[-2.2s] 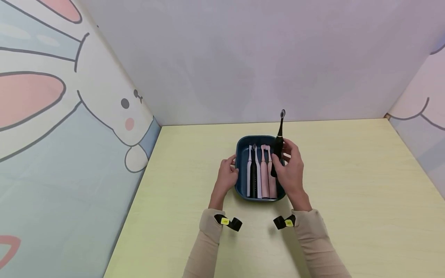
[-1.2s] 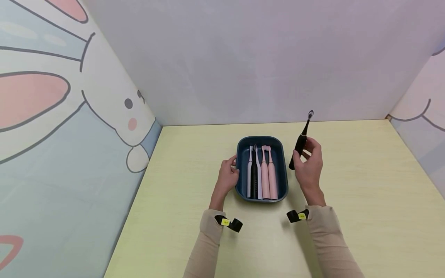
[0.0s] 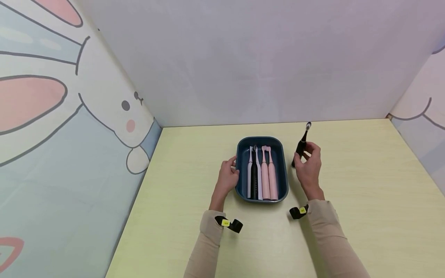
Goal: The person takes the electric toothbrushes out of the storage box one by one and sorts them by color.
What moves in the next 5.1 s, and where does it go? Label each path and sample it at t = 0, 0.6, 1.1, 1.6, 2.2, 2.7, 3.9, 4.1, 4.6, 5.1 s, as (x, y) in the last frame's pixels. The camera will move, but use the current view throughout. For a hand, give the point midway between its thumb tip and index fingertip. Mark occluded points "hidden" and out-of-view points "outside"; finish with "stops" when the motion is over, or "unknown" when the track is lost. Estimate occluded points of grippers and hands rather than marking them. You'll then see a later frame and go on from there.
right hand: (305, 148) (307, 148) (306, 150) (307, 151) (306, 152) (310, 152) (290, 161) (283, 160) (272, 161) (265, 166)

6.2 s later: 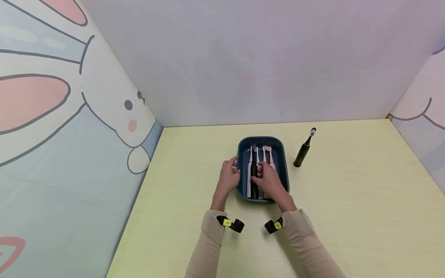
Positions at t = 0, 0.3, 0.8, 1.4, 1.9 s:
black electric toothbrush: (254, 172) (253, 170) (251, 170) (250, 168) (255, 161)
right hand: (255, 172) (253, 170) (250, 170) (250, 168) (255, 160)

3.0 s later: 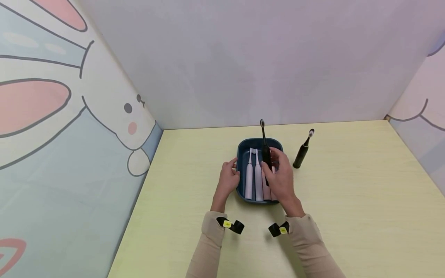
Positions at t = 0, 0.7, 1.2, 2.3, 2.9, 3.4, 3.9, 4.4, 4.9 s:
black electric toothbrush: (266, 154) (284, 148) (297, 150) (317, 152) stops
right hand: (268, 157) (286, 151) (300, 153) (320, 154) (321, 151) (318, 150) (317, 152) (317, 151) (321, 151)

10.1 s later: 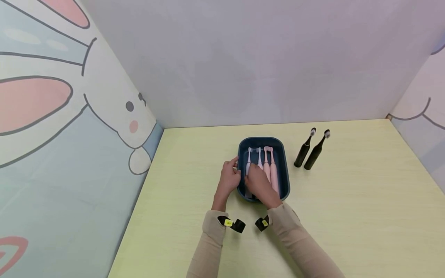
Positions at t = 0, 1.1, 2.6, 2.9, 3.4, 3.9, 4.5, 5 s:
white electric toothbrush: (248, 171) (247, 170) (259, 159) (264, 158) (278, 154) (297, 152) (305, 158) (303, 161)
right hand: (248, 172) (248, 171) (260, 160) (266, 159) (281, 157) (300, 154) (308, 161) (306, 163)

